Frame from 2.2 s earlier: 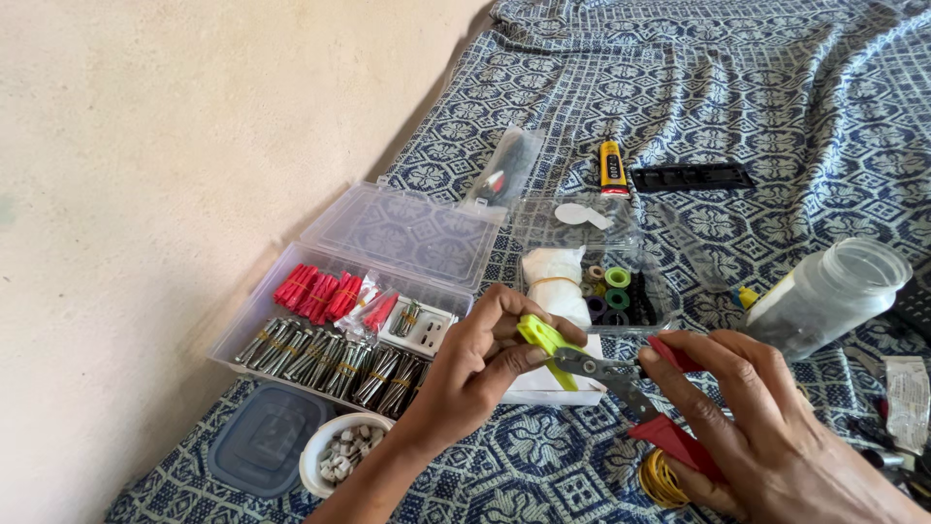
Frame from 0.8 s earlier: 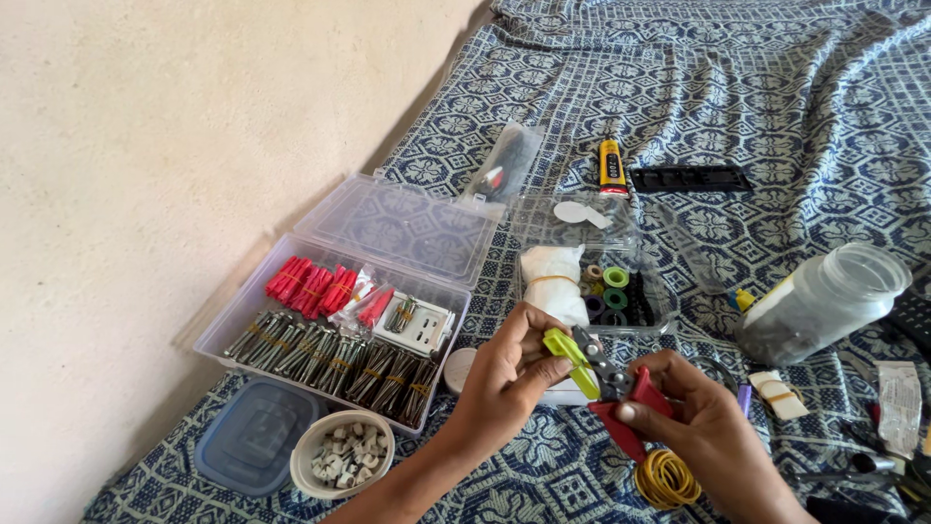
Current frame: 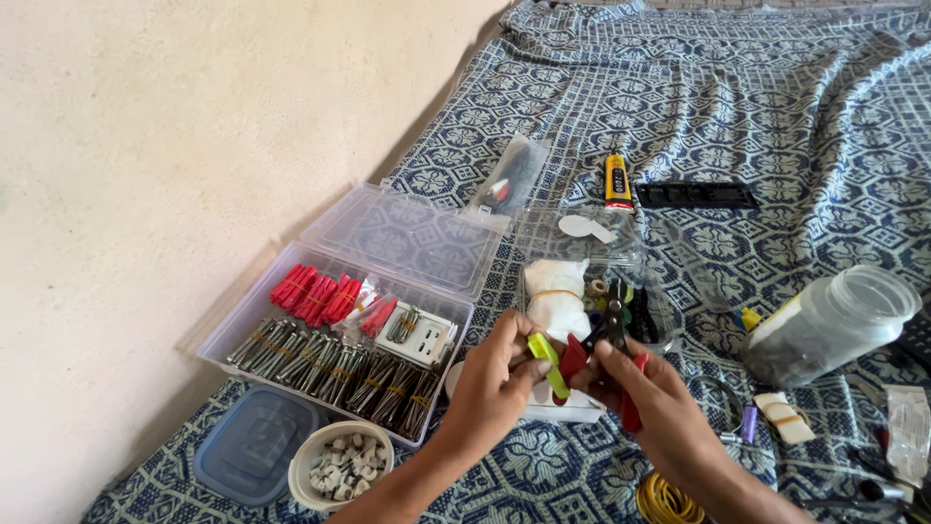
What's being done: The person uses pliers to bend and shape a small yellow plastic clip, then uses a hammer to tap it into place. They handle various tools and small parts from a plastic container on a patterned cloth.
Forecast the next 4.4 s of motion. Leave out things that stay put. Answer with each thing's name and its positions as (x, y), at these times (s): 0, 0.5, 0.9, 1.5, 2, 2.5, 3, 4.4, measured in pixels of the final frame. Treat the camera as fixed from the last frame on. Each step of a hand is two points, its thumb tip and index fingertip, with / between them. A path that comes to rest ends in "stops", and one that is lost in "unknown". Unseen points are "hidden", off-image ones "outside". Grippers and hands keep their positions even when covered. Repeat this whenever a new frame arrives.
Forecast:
yellow-green plastic clothespin: (547, 362) (547, 361) (535, 343) (533, 336) (492, 323) (473, 314) (478, 320) (480, 325)
red-handled pliers: (610, 346) (589, 349) (585, 352) (626, 343) (576, 308) (569, 310) (576, 309) (572, 320)
left hand: (543, 360)/(539, 346) (541, 358)/(538, 344) (528, 342)/(527, 331) (526, 340)/(528, 322) (490, 329)/(490, 303) (469, 314)/(466, 300) (473, 321)/(469, 307) (477, 324)/(473, 311)
right hand: (608, 346)/(583, 351) (605, 405)/(593, 343) (614, 406)/(578, 348) (643, 384)/(640, 347) (627, 354)/(593, 311) (623, 351)/(590, 307) (625, 344)/(603, 308) (614, 368)/(593, 311)

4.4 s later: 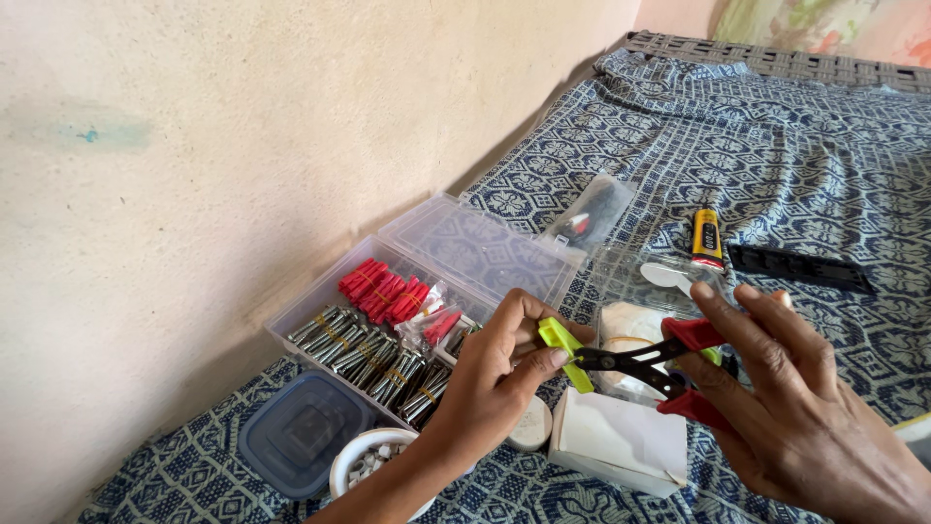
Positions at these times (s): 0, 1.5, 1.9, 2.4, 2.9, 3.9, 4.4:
yellow-green plastic clothespin: (563, 349) (562, 349) (564, 347) (562, 345) (560, 334) (541, 333) (551, 315)
red-handled pliers: (658, 365) (655, 363) (654, 362) (652, 363) (642, 367) (619, 374) (646, 340)
left hand: (560, 348)/(558, 333) (555, 349)/(555, 330) (559, 348)/(557, 328) (559, 347)/(557, 327) (554, 335)/(546, 326) (533, 341)/(548, 323) (532, 326)/(519, 315)
right hand: (700, 429)/(686, 360) (663, 419)/(688, 363) (658, 419)/(677, 370) (651, 418)/(672, 370) (634, 426)/(656, 381) (613, 419)/(623, 400) (654, 367)/(636, 376)

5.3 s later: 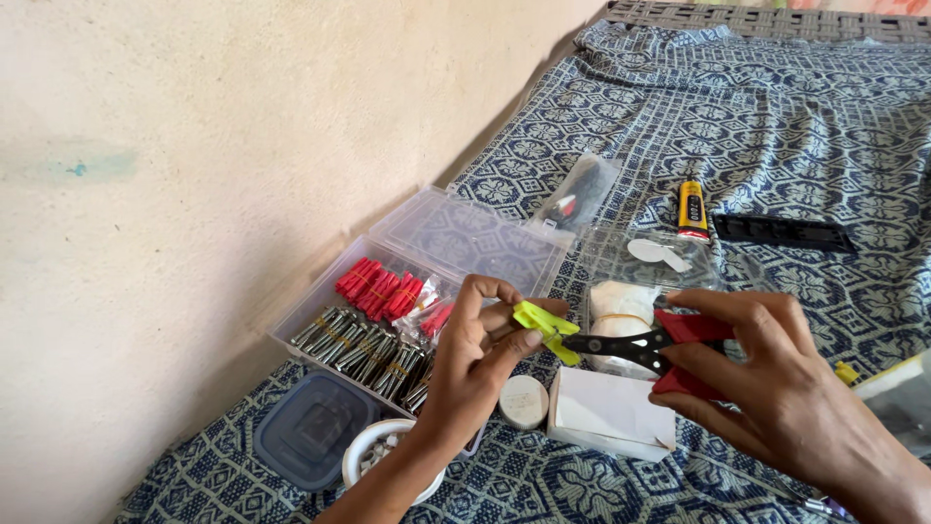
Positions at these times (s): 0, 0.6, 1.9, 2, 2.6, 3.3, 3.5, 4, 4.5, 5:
yellow-green plastic clothespin: (545, 326) (557, 339) (555, 337) (556, 340) (559, 346) (549, 340) (537, 329) (528, 325) (505, 313) (503, 306)
red-handled pliers: (650, 349) (664, 335) (654, 338) (654, 338) (655, 345) (645, 350) (630, 351) (621, 354) (596, 345) (600, 334)
left hand: (536, 324)/(519, 305) (546, 337)/(529, 312) (546, 340)/(527, 310) (547, 342)/(529, 312) (550, 346)/(532, 317) (543, 343)/(549, 313) (531, 335)/(535, 304) (521, 331)/(522, 304) (500, 318)/(502, 301) (497, 317)/(505, 292)
right hand: (669, 409)/(671, 360) (676, 394)/(694, 347) (682, 402)/(687, 348) (682, 401)/(687, 347) (687, 411)/(684, 354) (661, 420)/(675, 366) (629, 407)/(657, 372) (609, 404)/(639, 378) (588, 388)/(610, 369) (589, 371)/(618, 356)

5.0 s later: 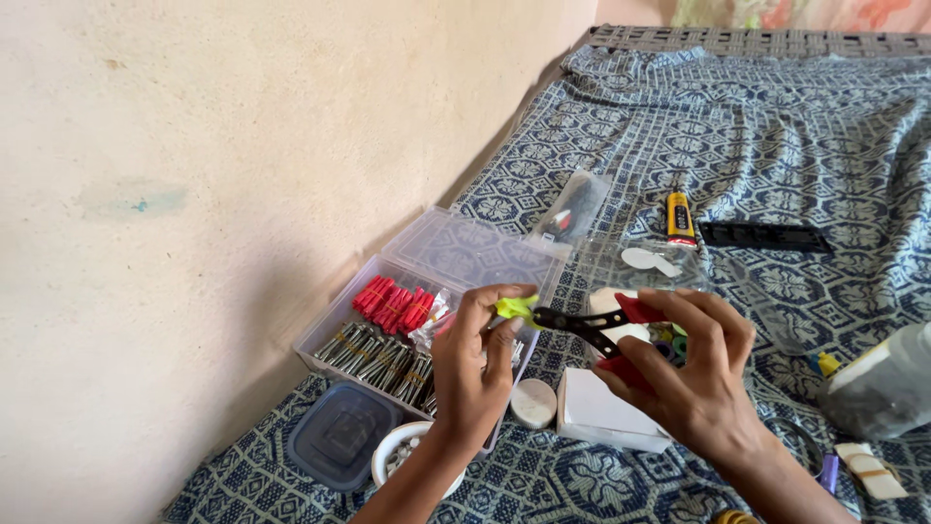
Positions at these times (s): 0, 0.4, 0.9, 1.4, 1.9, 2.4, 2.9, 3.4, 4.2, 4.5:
yellow-green plastic clothespin: (516, 307) (541, 330) (539, 330) (537, 330) (542, 333) (539, 334) (523, 322) (522, 319) (528, 319) (538, 309)
red-handled pliers: (605, 329) (628, 340) (624, 338) (623, 339) (629, 337) (625, 340) (616, 334) (603, 338) (608, 342) (624, 329)
left hand: (511, 317)/(518, 294) (536, 332)/(545, 310) (535, 333)/(539, 309) (533, 333)/(538, 308) (537, 334)/(544, 311) (538, 338)/(542, 315) (521, 326)/(524, 313) (512, 327)/(521, 312) (542, 319)/(525, 310) (537, 322)/(526, 307)
right hand: (597, 363)/(623, 347) (625, 376)/(646, 347) (623, 378)/(633, 340) (618, 382)/(631, 344) (630, 386)/(635, 343) (625, 378)/(638, 341) (610, 378)/(632, 345) (592, 381)/(613, 358) (594, 388)/(622, 365) (625, 381)/(645, 348)

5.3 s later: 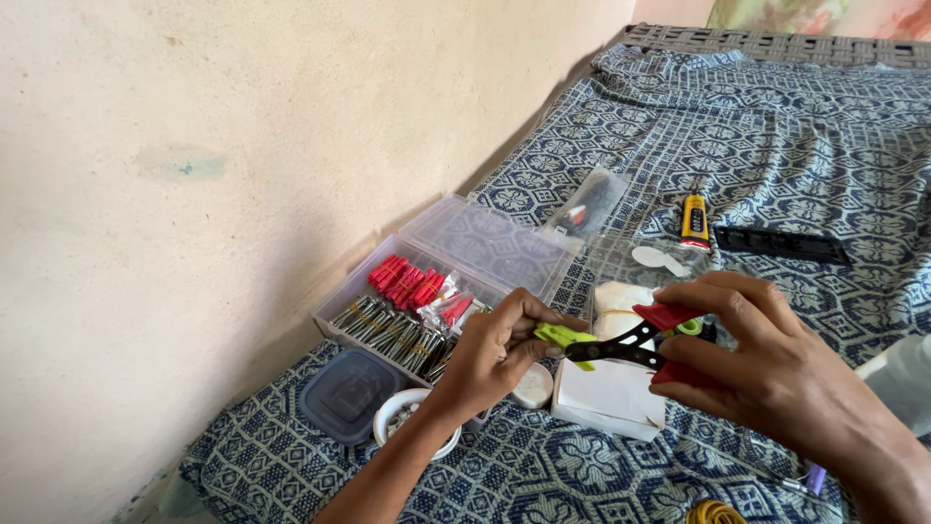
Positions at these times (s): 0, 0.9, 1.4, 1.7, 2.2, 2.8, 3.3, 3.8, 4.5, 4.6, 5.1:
yellow-green plastic clothespin: (563, 341) (554, 345) (540, 330) (532, 319) (528, 305) (527, 303) (535, 308) (544, 328) (573, 373) (572, 365) (567, 354)
red-handled pliers: (644, 345) (602, 352) (569, 333) (559, 320) (548, 315) (548, 314) (527, 336) (507, 350) (659, 381) (667, 385) (713, 439)
left hand: (549, 339)/(555, 325) (539, 343)/(549, 330) (532, 322)/(534, 317) (524, 310)/(523, 303) (521, 295)/(514, 295) (512, 305)/(525, 304) (531, 311)/(532, 301) (537, 329)/(543, 314) (567, 373)/(578, 359) (563, 361)/(569, 351) (552, 351)/(572, 322)
right hand: (666, 394)/(670, 358) (656, 388)/(666, 355) (631, 376)/(641, 346) (618, 363)/(626, 338) (595, 359)/(609, 347) (604, 360)/(617, 344) (604, 377)/(622, 350) (617, 384)/(622, 350) (777, 382)/(739, 374) (797, 383)/(737, 365) (713, 376)/(696, 351)

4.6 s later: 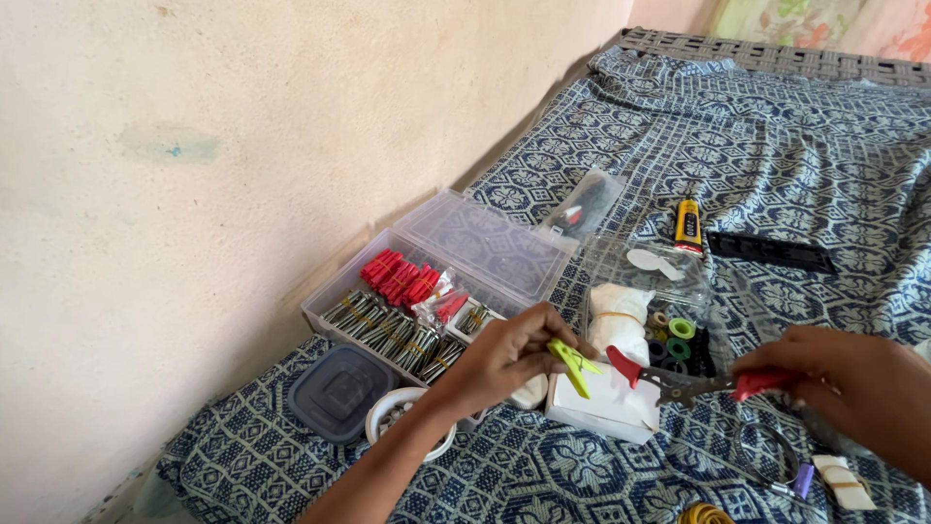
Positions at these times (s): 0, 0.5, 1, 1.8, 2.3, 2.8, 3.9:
yellow-green plastic clothespin: (573, 364) (570, 352) (591, 377) (588, 358) (590, 360) stops
red-handled pliers: (684, 384) (736, 442) stops
left hand: (565, 359)/(571, 349) (555, 349)/(576, 320) (578, 358)/(577, 318) (580, 383)/(579, 358) (585, 379)/(591, 336) (582, 376)/(598, 331) (579, 367)/(571, 349)
right hand: (794, 388)/(735, 369) (711, 379)/(694, 353) (605, 394)/(593, 316) (607, 362)/(599, 329) (605, 354)/(585, 338) (597, 361)/(575, 346) (595, 374)/(589, 345)

